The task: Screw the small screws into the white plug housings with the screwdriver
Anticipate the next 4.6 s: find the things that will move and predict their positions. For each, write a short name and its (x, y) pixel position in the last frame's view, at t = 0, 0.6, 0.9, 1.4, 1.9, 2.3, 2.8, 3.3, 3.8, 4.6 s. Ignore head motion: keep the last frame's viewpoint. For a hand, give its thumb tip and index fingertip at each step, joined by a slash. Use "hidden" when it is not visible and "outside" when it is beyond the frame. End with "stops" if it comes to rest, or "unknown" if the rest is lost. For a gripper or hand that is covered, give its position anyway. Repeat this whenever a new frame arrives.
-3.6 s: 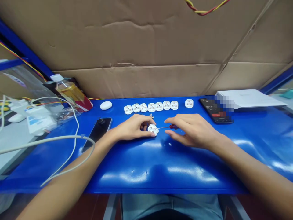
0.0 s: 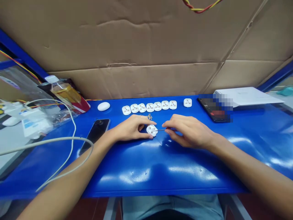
red-handled screwdriver: (167, 130) (163, 128) (160, 129) (160, 129) (161, 129) (165, 127) (164, 129) (164, 128) stops

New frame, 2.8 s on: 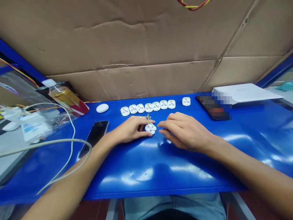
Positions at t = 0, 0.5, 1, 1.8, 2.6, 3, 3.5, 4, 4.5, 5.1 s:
red-handled screwdriver: (162, 128) (162, 127) (163, 128) (164, 127) (165, 127) (165, 127) (164, 128) (163, 127) (167, 126) (168, 122)
right hand: (162, 131)/(160, 128) (163, 129)/(161, 128) (164, 130)/(161, 129) (163, 129)/(161, 126) (165, 131)/(160, 125) (166, 132)/(159, 126) (163, 130)/(161, 124) (165, 129)/(161, 127) (170, 127)/(162, 127) (169, 124)/(163, 122)

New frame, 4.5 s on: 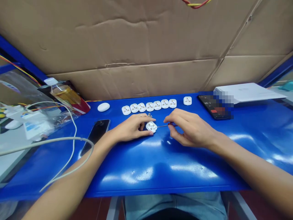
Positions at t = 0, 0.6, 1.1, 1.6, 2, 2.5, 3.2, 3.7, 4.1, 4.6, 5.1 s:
red-handled screwdriver: (169, 125) (170, 121) (168, 117) (179, 115) (166, 125) hidden hidden hidden (166, 125) (177, 112) (172, 116)
white plug housing: (152, 127) (153, 127) (153, 128) (153, 128) (161, 128) (182, 106) (181, 102) stops
white plug housing: (187, 100) (187, 100) (187, 100) (187, 100) (187, 100) (187, 101) (187, 101) (185, 112) (165, 124) (155, 128) (154, 130)
left hand: (155, 134)/(158, 122) (156, 130)/(157, 119) (153, 118)/(154, 118) (153, 129)/(149, 127) (158, 127)/(157, 125) (155, 124)/(155, 125) (154, 123)/(154, 125) (154, 124)/(153, 126) (155, 126)/(155, 120) (159, 134)/(159, 126) (157, 136)/(158, 125)
right hand: (172, 126)/(164, 125) (171, 122)/(165, 120) (170, 119)/(165, 118) (172, 117)/(173, 119) (161, 133)/(159, 125) (182, 109)/(182, 103) (185, 105)/(187, 95) (184, 113)/(184, 109) (171, 129)/(162, 123) (171, 112)/(173, 115) (170, 116)/(170, 119)

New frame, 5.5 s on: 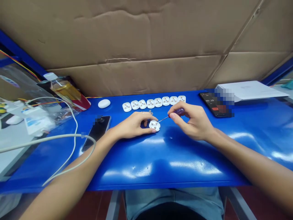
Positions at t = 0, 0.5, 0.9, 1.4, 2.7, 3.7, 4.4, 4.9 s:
right hand: (171, 115)/(171, 117) (173, 120)/(170, 119) (170, 111)/(171, 116) (170, 114)/(169, 113) (170, 119)/(166, 111) (172, 116)/(169, 115) (169, 117)/(168, 113) (170, 117)/(167, 112)

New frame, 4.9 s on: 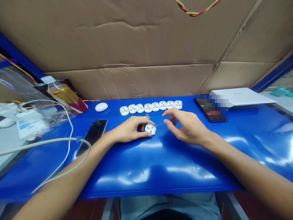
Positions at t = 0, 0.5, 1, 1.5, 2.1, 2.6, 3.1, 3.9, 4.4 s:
red-handled screwdriver: (168, 122) (167, 123) (169, 122) (167, 122) (165, 117) (168, 120) (166, 123) stops
left hand: (153, 135)/(157, 126) (153, 135)/(157, 126) (154, 135)/(157, 127) (153, 136)/(157, 125) (150, 119)/(150, 118) (147, 116)/(148, 112) (153, 136)/(154, 126) (153, 135)/(157, 126) (155, 135)/(158, 127)
right hand: (166, 122)/(164, 117) (168, 124)/(165, 123) (167, 125)/(164, 121) (167, 123)/(163, 122) (167, 119)/(162, 118) (169, 121)/(163, 119) (167, 125)/(161, 122) (166, 123)/(161, 118) (166, 121)/(161, 119)

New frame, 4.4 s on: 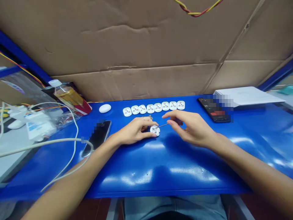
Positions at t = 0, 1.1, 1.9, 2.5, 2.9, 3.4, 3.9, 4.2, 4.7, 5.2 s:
right hand: (169, 122)/(164, 120) (171, 127)/(165, 121) (172, 126)/(165, 120) (173, 127)/(166, 119) (173, 127)/(166, 119) (170, 127)/(167, 119) stops

